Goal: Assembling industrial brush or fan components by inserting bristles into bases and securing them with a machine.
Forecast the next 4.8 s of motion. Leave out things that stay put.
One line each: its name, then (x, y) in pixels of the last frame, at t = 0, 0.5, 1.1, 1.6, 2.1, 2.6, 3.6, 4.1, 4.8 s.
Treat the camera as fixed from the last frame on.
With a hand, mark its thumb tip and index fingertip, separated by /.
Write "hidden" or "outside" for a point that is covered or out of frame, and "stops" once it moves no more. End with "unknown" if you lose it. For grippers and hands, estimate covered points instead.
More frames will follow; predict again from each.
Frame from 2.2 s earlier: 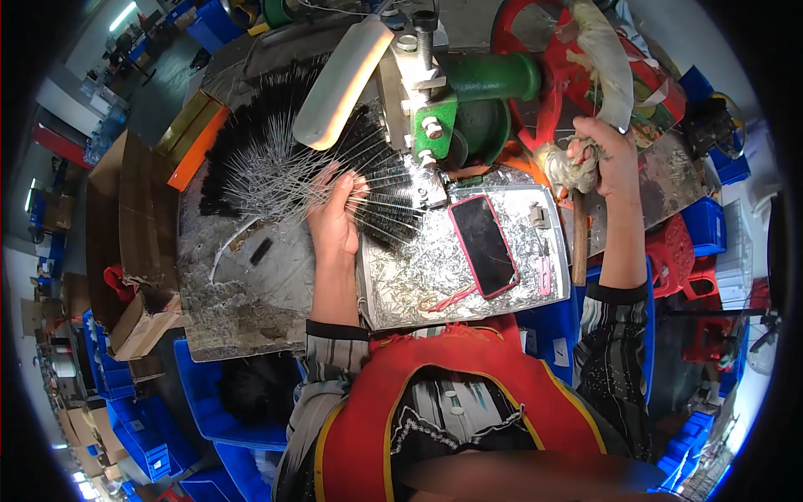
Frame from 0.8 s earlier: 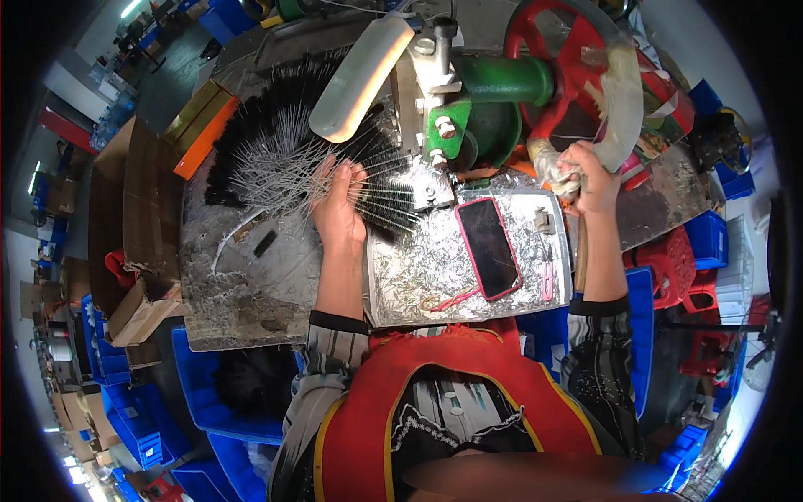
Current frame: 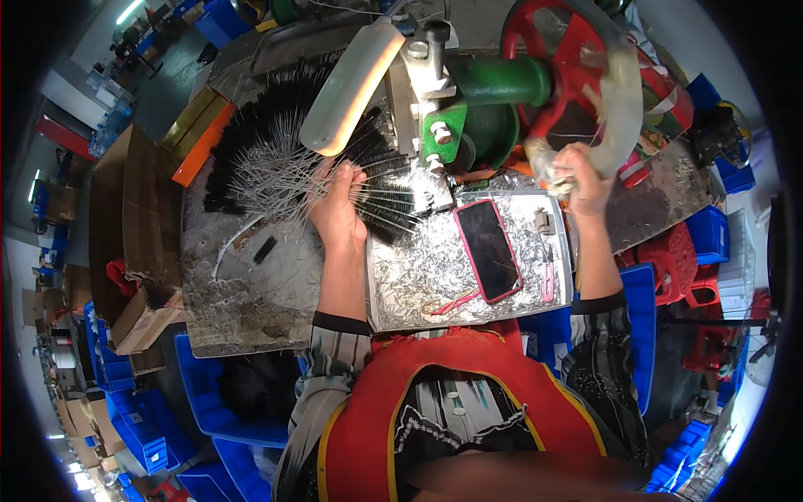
left hand: (349, 166)/(337, 160) (347, 179)/(341, 168) (349, 178)/(341, 165) (344, 178)/(333, 166) (343, 176)/(332, 166) (342, 175)/(328, 166) (339, 170)/(323, 161) (338, 168)/(321, 161) (324, 173)/(308, 165)
right hand: (572, 149)/(571, 147) (581, 139)/(580, 139) (572, 150)/(569, 151) (583, 141)/(582, 138) (573, 148)/(571, 148) (590, 127)/(589, 136) (589, 129)/(587, 135) (580, 140)/(580, 141) (583, 137)/(580, 135)

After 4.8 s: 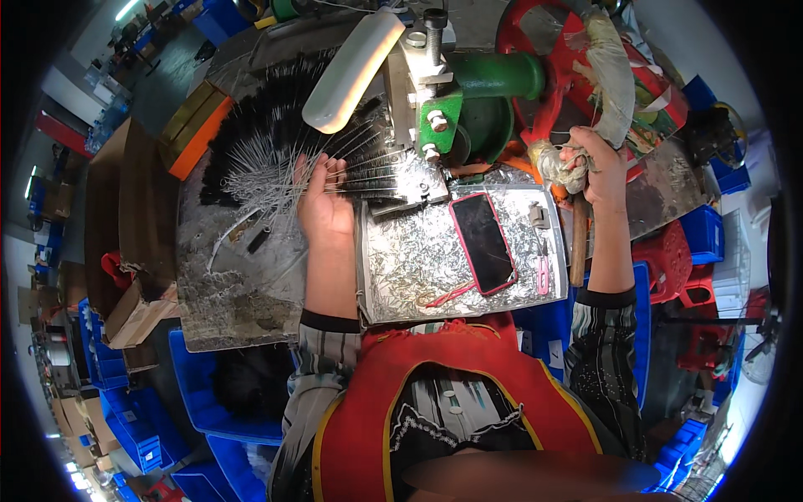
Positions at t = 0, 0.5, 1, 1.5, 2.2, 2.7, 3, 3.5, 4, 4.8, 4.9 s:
left hand: (321, 163)/(306, 156) (340, 156)/(320, 148) (340, 157)/(318, 149) (336, 158)/(316, 152) (363, 159)/(322, 147) (351, 162)/(316, 152) (352, 162)/(316, 153) (358, 153)/(349, 154) (354, 150)/(350, 155) stops
right hand: (578, 130)/(576, 129) (583, 130)/(579, 130) (567, 142)/(565, 141) (580, 130)/(575, 129) (558, 147)/(552, 151) (576, 135)/(578, 135) (581, 131)/(579, 134) (567, 139)/(568, 138) (579, 129)/(578, 129) (576, 136)/(576, 137) (580, 131)/(580, 131)

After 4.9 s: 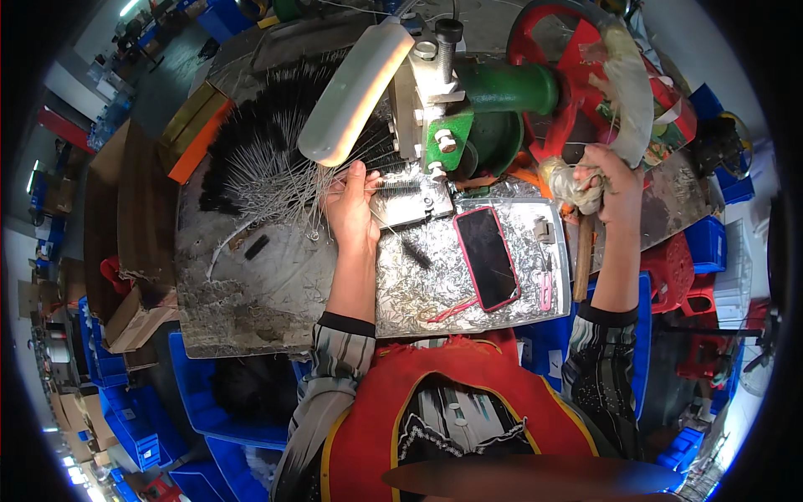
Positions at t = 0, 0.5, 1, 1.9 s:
left hand: (358, 163)/(359, 167) (349, 158)/(332, 154) (341, 161)/(330, 155) (325, 196)/(328, 197)
right hand: (592, 149)/(591, 148) (584, 154)/(579, 154) (586, 159)/(584, 155) (563, 161)/(561, 162)

